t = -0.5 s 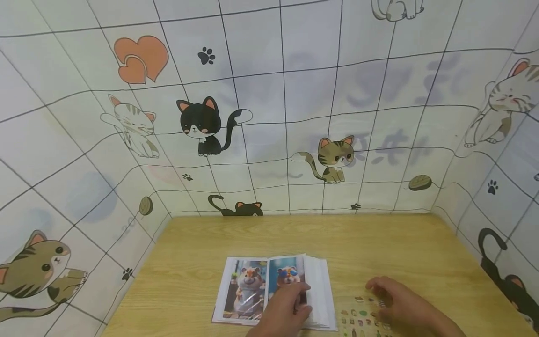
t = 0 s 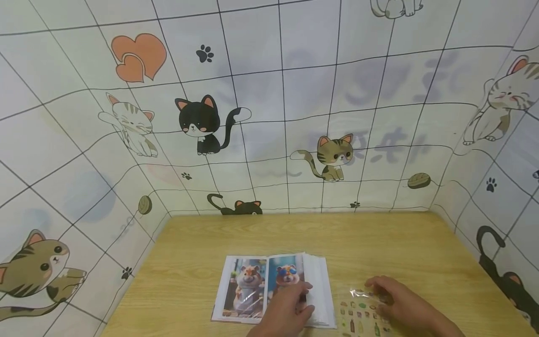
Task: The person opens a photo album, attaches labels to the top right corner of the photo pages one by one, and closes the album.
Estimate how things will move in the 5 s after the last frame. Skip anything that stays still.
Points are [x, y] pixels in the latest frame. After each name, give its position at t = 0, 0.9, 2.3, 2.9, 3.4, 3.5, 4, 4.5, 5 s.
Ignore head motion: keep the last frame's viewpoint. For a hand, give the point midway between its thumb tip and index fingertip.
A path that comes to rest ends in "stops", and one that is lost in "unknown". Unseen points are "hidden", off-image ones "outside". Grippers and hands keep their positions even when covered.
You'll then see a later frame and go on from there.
clear sticker sheet: [364, 314] [361, 307] [353, 307] [350, 311] [349, 314] stops
left hand: [316, 298] [328, 284] [338, 279] [339, 280] stops
right hand: [373, 299] [371, 284] [356, 284] [350, 289] [353, 286] [353, 287] [354, 286] [354, 289] [355, 292]

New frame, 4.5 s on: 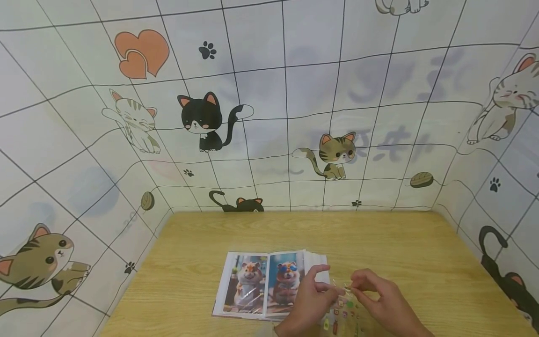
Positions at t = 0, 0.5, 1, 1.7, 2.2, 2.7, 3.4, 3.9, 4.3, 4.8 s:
clear sticker sheet: [346, 311] [346, 312] [345, 315] [347, 316] [351, 316] [357, 318] [363, 319] [369, 321] stops
small sticker label: [348, 286] [348, 288] [346, 290] [350, 293] [351, 293] [353, 292] [358, 291] stops
left hand: [338, 279] [341, 280] [340, 279] [338, 279] [340, 281] [344, 282] [348, 284] [351, 285] [351, 281] [338, 279]
right hand: [354, 287] [355, 291] [353, 294] [358, 296] [359, 296] [361, 296] [365, 295] stops

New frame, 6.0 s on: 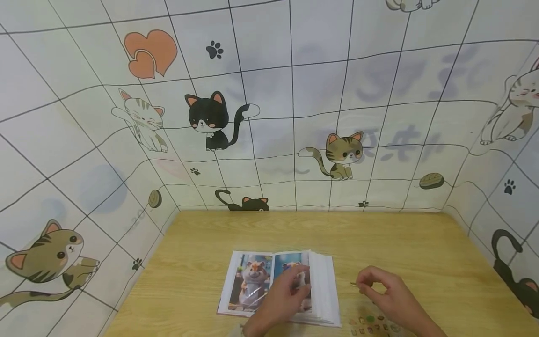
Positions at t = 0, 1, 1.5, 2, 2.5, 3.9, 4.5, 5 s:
small sticker label: [354, 284] [347, 275] [345, 275] [335, 275] [332, 272] [319, 264] [315, 261] [311, 257]
left hand: [314, 278] [313, 285] [316, 291] [316, 293] unknown
right hand: [361, 287] [354, 279] [351, 278] [342, 274] [338, 272] [324, 261] [320, 258] [316, 254]

